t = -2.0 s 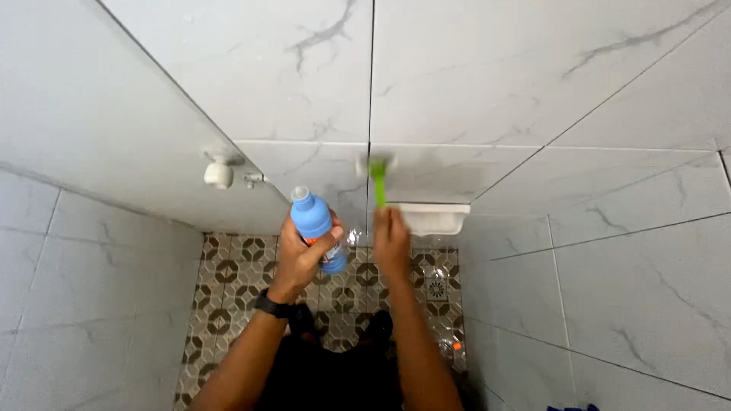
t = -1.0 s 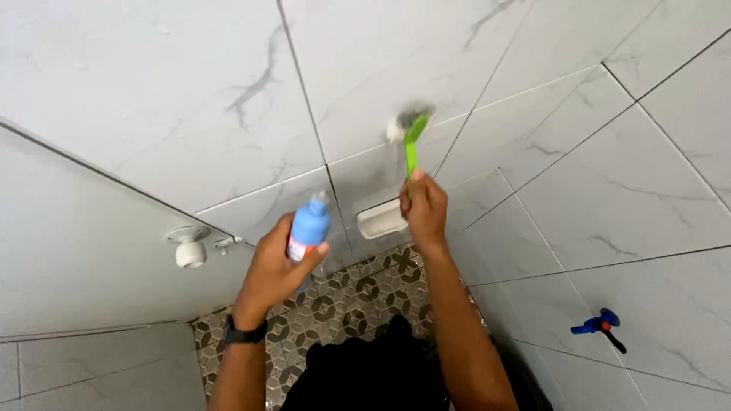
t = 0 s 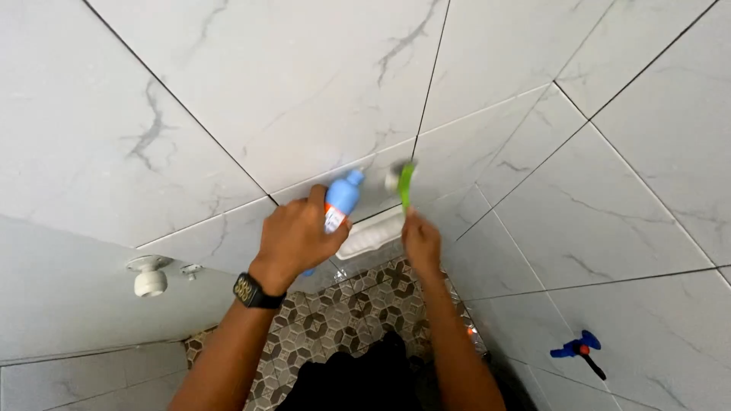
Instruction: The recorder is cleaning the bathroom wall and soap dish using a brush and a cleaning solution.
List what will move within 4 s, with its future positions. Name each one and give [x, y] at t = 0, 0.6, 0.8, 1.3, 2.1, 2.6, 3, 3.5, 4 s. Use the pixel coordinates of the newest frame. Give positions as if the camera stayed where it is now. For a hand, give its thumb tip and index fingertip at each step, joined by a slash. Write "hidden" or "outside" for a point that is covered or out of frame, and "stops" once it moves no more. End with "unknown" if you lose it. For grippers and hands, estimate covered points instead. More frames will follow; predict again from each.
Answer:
blue cleaning solution bottle: [336, 210] [301, 228] [300, 219] [299, 227] [293, 241] [299, 241] [313, 242] [319, 242] [312, 252]
green scrub brush: [404, 190] [392, 194] [386, 151] [372, 154] [386, 202] [398, 166] [404, 156] [410, 176] [395, 201]
left hand: [345, 223]/[324, 204] [324, 234]/[302, 208] [326, 226]/[302, 197] [322, 236]/[303, 209] [315, 251]/[299, 222] [321, 248]/[304, 220] [334, 247]/[318, 222] [337, 249]/[326, 225] [330, 256]/[318, 231]
right hand: [412, 213]/[405, 234] [399, 219]/[393, 237] [393, 178]/[388, 205] [381, 179]/[375, 194] [391, 225]/[386, 242] [402, 189]/[391, 197] [410, 184]/[400, 192] [416, 200]/[410, 221] [398, 224]/[392, 243]

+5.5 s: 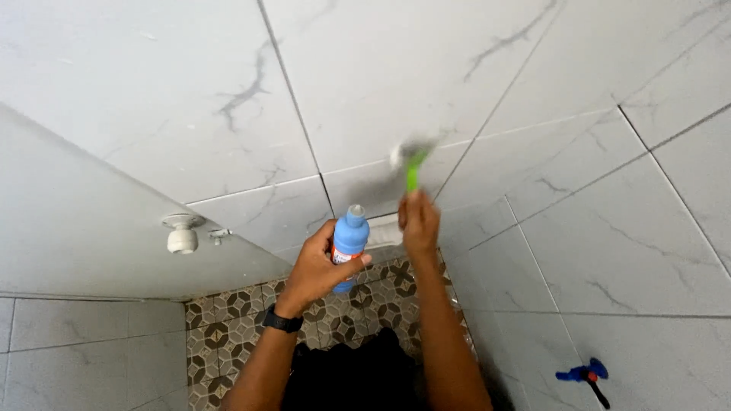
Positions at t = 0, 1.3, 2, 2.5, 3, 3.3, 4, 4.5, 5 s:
blue cleaning solution bottle: [348, 245] [278, 253] [278, 252] [269, 255] [268, 251] [268, 247] [270, 250] [267, 251] [252, 258]
green scrub brush: [412, 172] [374, 234] [367, 209] [361, 226] [356, 232] [345, 175] [348, 164] [347, 184] [356, 214]
left hand: [369, 260]/[358, 230] [299, 257]/[288, 237] [299, 256]/[290, 238] [288, 257]/[279, 237] [289, 253]/[279, 234] [289, 248]/[279, 232] [293, 250]/[281, 235] [288, 250]/[278, 236] [272, 253]/[261, 241]
right hand: [416, 193]/[402, 209] [374, 255]/[367, 271] [368, 232]/[360, 249] [361, 246]/[354, 263] [358, 254]/[352, 274] [350, 202]/[341, 221] [351, 193]/[344, 211] [351, 210]/[339, 226] [361, 234]/[354, 252]

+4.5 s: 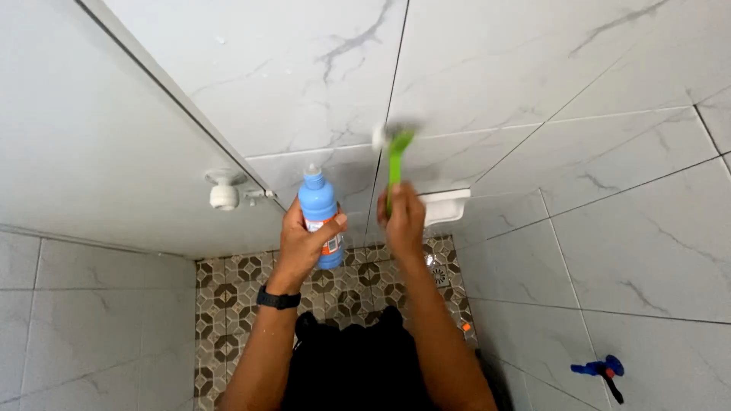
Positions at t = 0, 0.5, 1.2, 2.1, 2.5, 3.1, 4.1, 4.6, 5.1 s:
blue cleaning solution bottle: [321, 218] [305, 223] [317, 219] [332, 215] [342, 215] [354, 214] [395, 209] [384, 217] [369, 213]
green scrub brush: [395, 160] [394, 192] [404, 162] [413, 213] [448, 149] [479, 156] [519, 149] [480, 187] [455, 200]
left hand: [342, 218]/[332, 204] [327, 220]/[315, 207] [337, 216]/[329, 203] [351, 213]/[345, 201] [362, 215]/[353, 203] [376, 211]/[367, 199] [417, 210]/[407, 192] [405, 217]/[395, 200] [391, 213]/[381, 201]
right hand: [398, 186]/[382, 202] [398, 212]/[388, 229] [405, 188]/[395, 205] [415, 228]/[406, 245] [453, 174]/[431, 198] [480, 177]/[463, 200] [515, 174]/[501, 193] [484, 206]/[473, 225] [458, 218]/[450, 241]

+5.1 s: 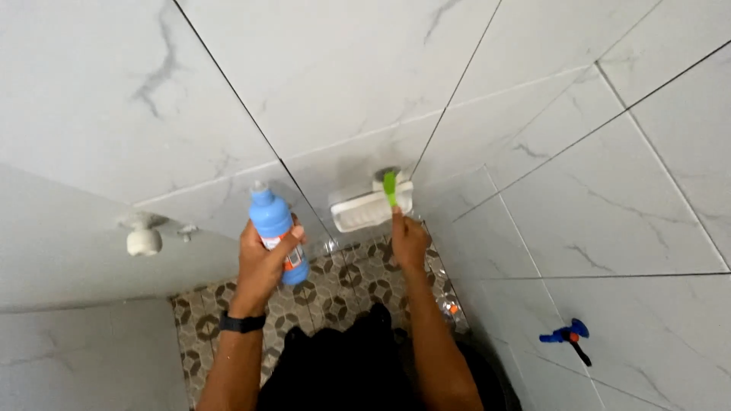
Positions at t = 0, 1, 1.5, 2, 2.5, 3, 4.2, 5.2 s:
blue cleaning solution bottle: [278, 234] [251, 240] [245, 249] [247, 256] [255, 256] [243, 262] [244, 262] [249, 257]
green scrub brush: [392, 193] [361, 212] [343, 186] [301, 155] [301, 151] [314, 183] [315, 192] [344, 213]
left hand: [300, 230]/[291, 218] [272, 236]/[262, 224] [266, 246]/[258, 234] [266, 250]/[260, 236] [275, 253]/[266, 242] [260, 257]/[253, 245] [263, 255]/[255, 245] [271, 250]/[264, 241]
right hand: [397, 211]/[396, 235] [366, 232]/[361, 248] [350, 203]/[343, 218] [312, 183]/[311, 201] [310, 178]/[306, 199] [322, 199]/[316, 216] [323, 212]/[321, 230] [350, 227]/[346, 243]

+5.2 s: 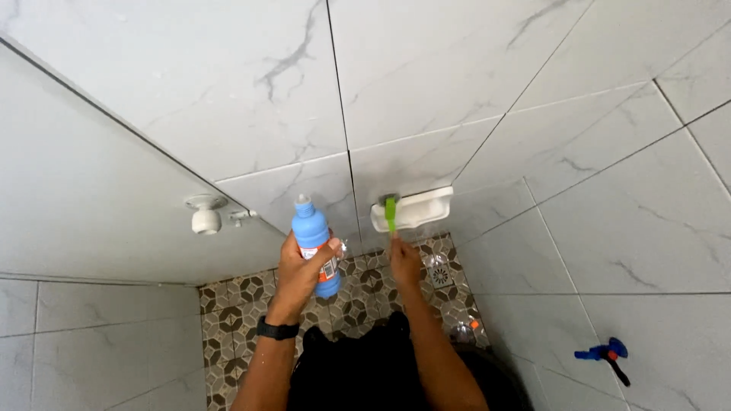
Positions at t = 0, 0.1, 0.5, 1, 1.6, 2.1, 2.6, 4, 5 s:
blue cleaning solution bottle: [314, 247] [321, 247] [341, 242] [363, 243] [379, 244] [404, 254] [335, 244] [322, 227] [335, 221]
green scrub brush: [391, 217] [400, 201] [419, 194] [449, 161] [467, 167] [484, 152] [456, 189] [386, 209] [393, 208]
left hand: [336, 242]/[328, 233] [342, 242]/[333, 233] [362, 239]/[354, 227] [383, 242]/[375, 232] [400, 241]/[390, 232] [425, 251]/[415, 240] [356, 245]/[349, 227] [343, 229]/[335, 219] [357, 225]/[348, 213]
right hand: [396, 231]/[389, 246] [404, 222]/[394, 238] [421, 213]/[411, 233] [452, 182]/[438, 207] [468, 186]/[455, 208] [484, 175]/[470, 198] [439, 212]/[449, 201] [376, 231]/[397, 211] [390, 227]/[389, 225]

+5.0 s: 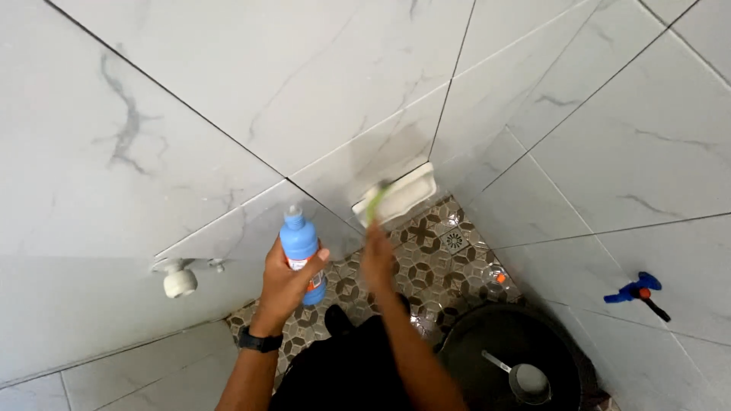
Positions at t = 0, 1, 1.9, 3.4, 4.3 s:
blue cleaning solution bottle: [303, 255] [304, 278] [319, 265] [315, 263] [307, 265]
green scrub brush: [375, 204] [447, 157] [350, 210] [404, 185] [428, 181]
left hand: [325, 252]/[315, 241] [326, 273]/[317, 264] [340, 265]/[331, 250] [337, 262]/[328, 253] [327, 262]/[317, 255]
right hand: [376, 227]/[378, 222] [436, 176]/[444, 166] [355, 222]/[369, 200] [393, 203]/[396, 194] [419, 195]/[404, 201]

